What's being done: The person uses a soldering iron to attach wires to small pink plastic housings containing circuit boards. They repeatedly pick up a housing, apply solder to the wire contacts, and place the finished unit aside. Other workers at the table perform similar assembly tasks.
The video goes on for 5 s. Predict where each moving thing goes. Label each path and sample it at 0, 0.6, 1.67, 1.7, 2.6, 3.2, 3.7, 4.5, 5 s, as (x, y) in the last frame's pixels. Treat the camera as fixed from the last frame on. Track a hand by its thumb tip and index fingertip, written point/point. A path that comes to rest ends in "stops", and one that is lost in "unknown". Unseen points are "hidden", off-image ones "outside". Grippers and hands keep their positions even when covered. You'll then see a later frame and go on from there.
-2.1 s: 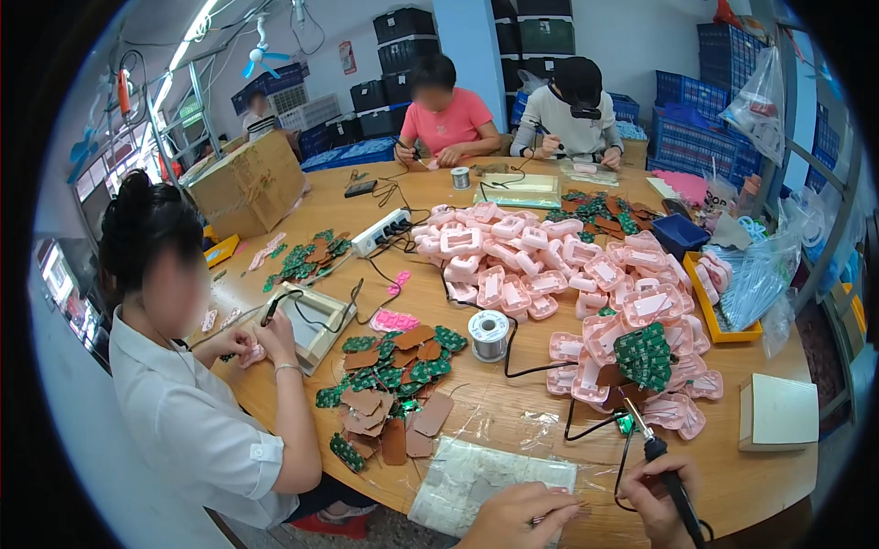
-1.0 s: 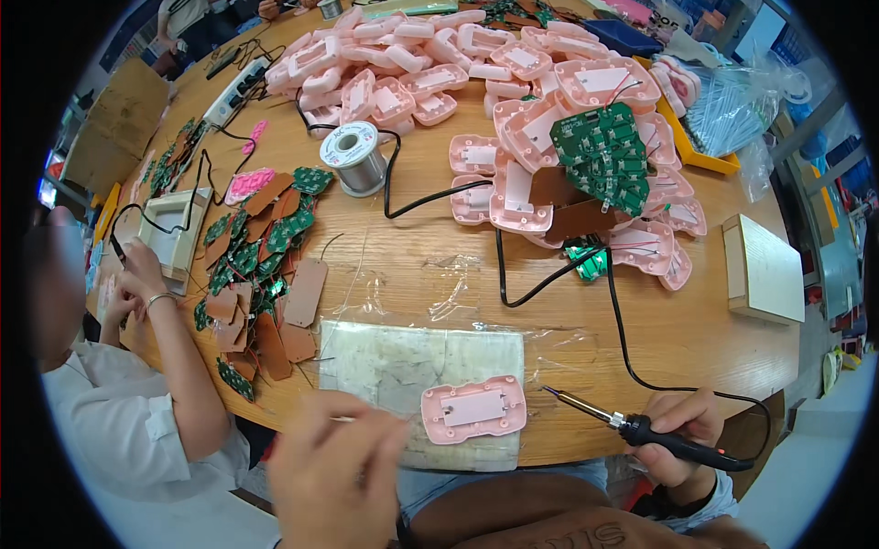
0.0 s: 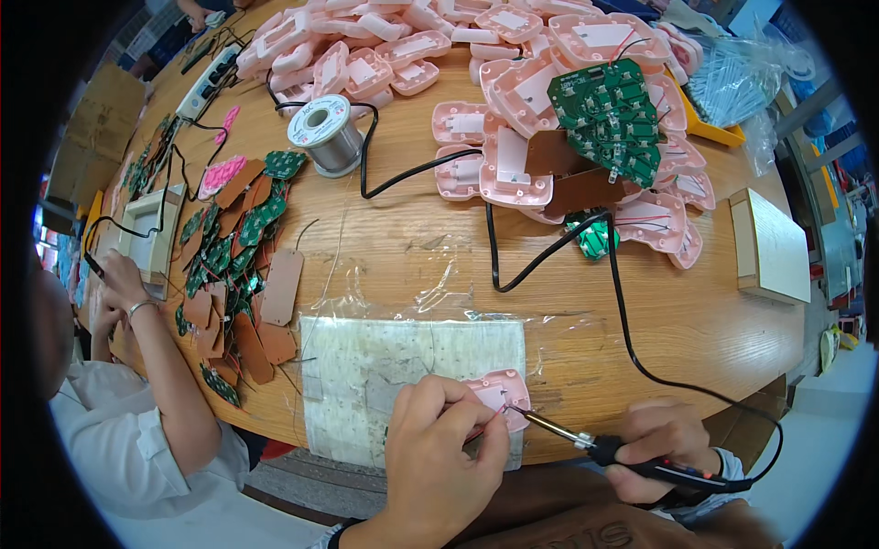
black soldering iron: (610, 452) (620, 444) (618, 426) (627, 423) (643, 399) (646, 395) (644, 394) (622, 428) (642, 423)
pink plastic housing: (487, 402) (488, 401) (498, 400) (504, 401) (489, 389) (599, 73) hidden (647, 215) (699, 102)
green circuit board with wires: hidden hidden hidden hidden hidden (657, 139) hidden (615, 250) (669, 173)
right hand: (602, 473)/(622, 457) (610, 463)/(636, 446) (615, 450)/(636, 431) (621, 446)/(644, 426) (637, 410)/(657, 399) (641, 406)/(662, 396) (635, 407)/(656, 395) (617, 448)/(633, 430) (640, 435)/(660, 419)

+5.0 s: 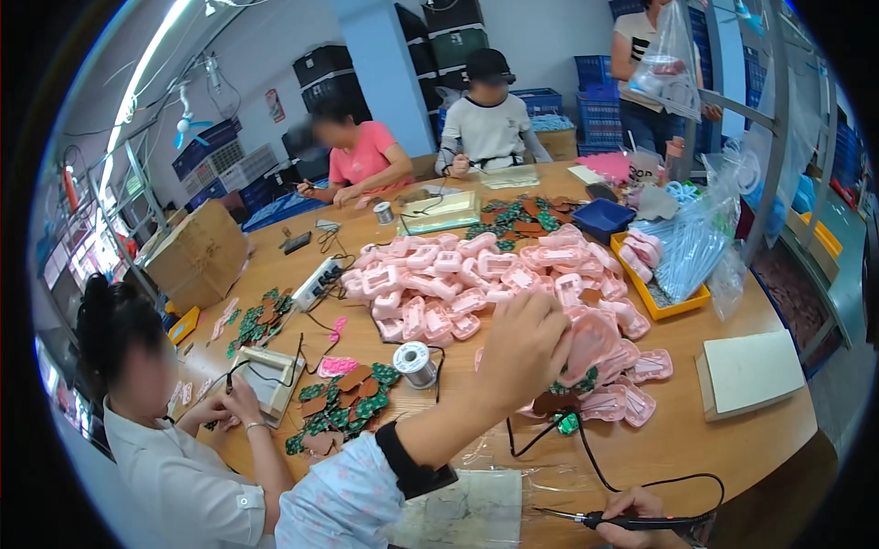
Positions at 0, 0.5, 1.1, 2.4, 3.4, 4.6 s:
pink plastic housing: (586, 342) (571, 319) (553, 352) hidden hidden hidden
narrow gray stone slab: hidden hidden hidden (738, 296) (725, 304) (416, 389)
left hand: (567, 336)/(561, 331) (562, 300)/(563, 291) (406, 432)/(402, 411) (574, 338)/(575, 318) (696, 321)/(716, 276) (397, 408)/(414, 382)
right hand: (597, 529)/(610, 516) (597, 525)/(609, 515) (596, 517)/(606, 509) (578, 536)/(585, 524) (606, 537)/(616, 524) (587, 540)/(600, 528)

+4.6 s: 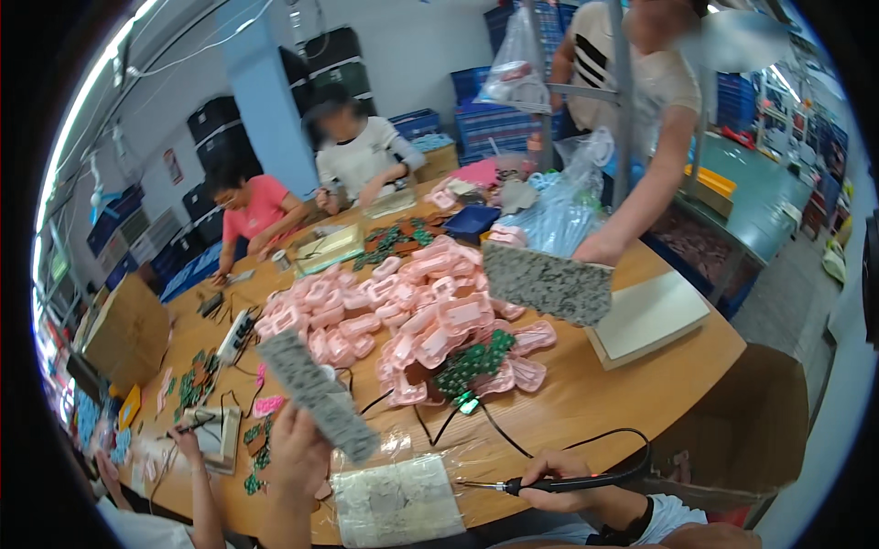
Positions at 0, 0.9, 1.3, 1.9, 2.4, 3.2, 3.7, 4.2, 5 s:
black soldering iron: (518, 486) (543, 481) (536, 487) (552, 468) (547, 466) (540, 465) (537, 464) (537, 463) (535, 450)
narrow gray stone slab: (319, 394) (367, 488) (388, 508) stops
wide speckled stone slab: (547, 284) (547, 284) (547, 284) (516, 299) (219, 426) (176, 485) (179, 492) (153, 482) (146, 490)
left hand: (307, 411)/(318, 390) (360, 514)/(343, 482) (428, 365)/(396, 313) (488, 294)/(475, 273) (205, 444)/(199, 438) (179, 504)/(183, 501) (179, 511)/(184, 508) (169, 512)/(169, 512) (252, 545)/outside
right hand: (519, 499)/(526, 485) (548, 492)/(554, 476) (538, 499)/(545, 482) (555, 473)/(562, 463) (550, 470)/(554, 461) (545, 468)/(547, 459) (544, 469)/(546, 459) (541, 470)/(543, 459) (538, 453)/(542, 443)

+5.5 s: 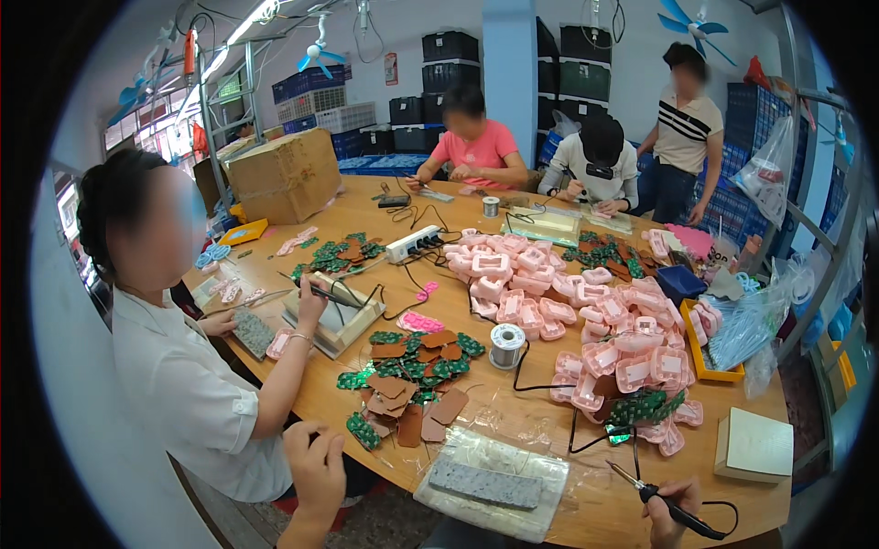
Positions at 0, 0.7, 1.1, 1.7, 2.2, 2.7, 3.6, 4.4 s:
black soldering iron: (651, 494) (653, 499) (629, 506) (617, 515) (629, 516) (664, 477) (683, 467) (656, 491)
narrow gray stone slab: (485, 484) (497, 489) (484, 450) (739, 445) stops
pink plastic housing: hidden hidden hidden hidden hidden hidden (549, 299) (554, 503)
left hand: (344, 444)/(336, 452) (484, 508)/(500, 468) (475, 477)/(478, 436) (728, 458)/(736, 433) (732, 413)/(726, 408) (637, 516)/(650, 521) (545, 314)/(544, 302) (521, 479)/(515, 467)
right hand: (654, 499)/(663, 493) (652, 505)/(669, 497) (623, 516)/(633, 509) (615, 524)/(618, 517) (624, 528)/(631, 522) (655, 490)/(681, 481) (681, 476)/(695, 469) (652, 501)/(672, 490)

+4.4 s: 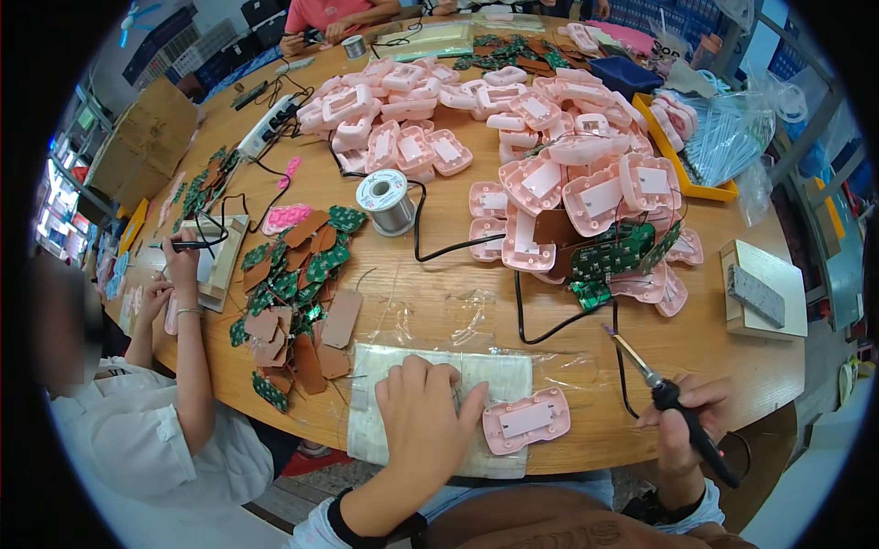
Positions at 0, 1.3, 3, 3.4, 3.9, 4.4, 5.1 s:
black soldering iron: (668, 397) (624, 443) (588, 468) (585, 461) (620, 440) (626, 430) (648, 415)
pink plastic housing: (526, 420) (484, 427) (484, 425) (486, 424) (478, 427) (470, 410) (498, 416)
left hand: (471, 394)/(455, 381) (483, 443)/(481, 438) (489, 450)/(484, 445) (490, 438)/(484, 434) (427, 403)/(426, 386) (471, 427)/(453, 370) (481, 463)/(491, 441)
right hand: (665, 415)/(690, 395) (618, 467)/(645, 437) (584, 487)/(597, 473) (581, 480)/(594, 466) (615, 461)/(637, 440) (625, 449)/(648, 431) (646, 432)/(668, 416)

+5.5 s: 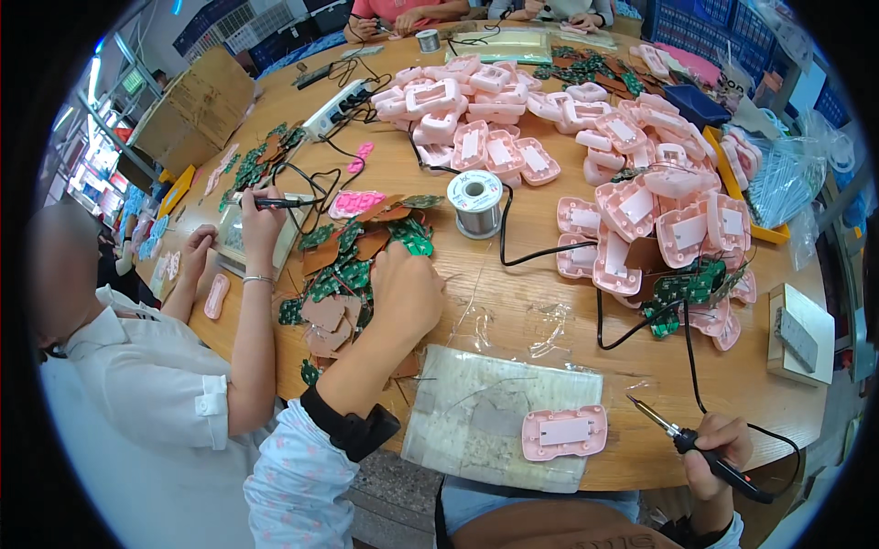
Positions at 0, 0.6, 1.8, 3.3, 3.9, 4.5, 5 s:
black soldering iron: (687, 441) (698, 396) (692, 375) (688, 414) (666, 478) (655, 478) (654, 476)
green circuit board with wires: (455, 337) (558, 387) hidden hidden (548, 464) stops
left hand: (435, 279)/(425, 270) (495, 353)/(497, 361) (595, 461)/(623, 455) (569, 456)/(568, 449) stops
right hand: (685, 457)/(706, 443) (700, 442)/(684, 407) (650, 425)/(682, 392) (647, 470)/(677, 428) (656, 497)/(685, 474) (643, 499)/(664, 480) (643, 497)/(666, 476)

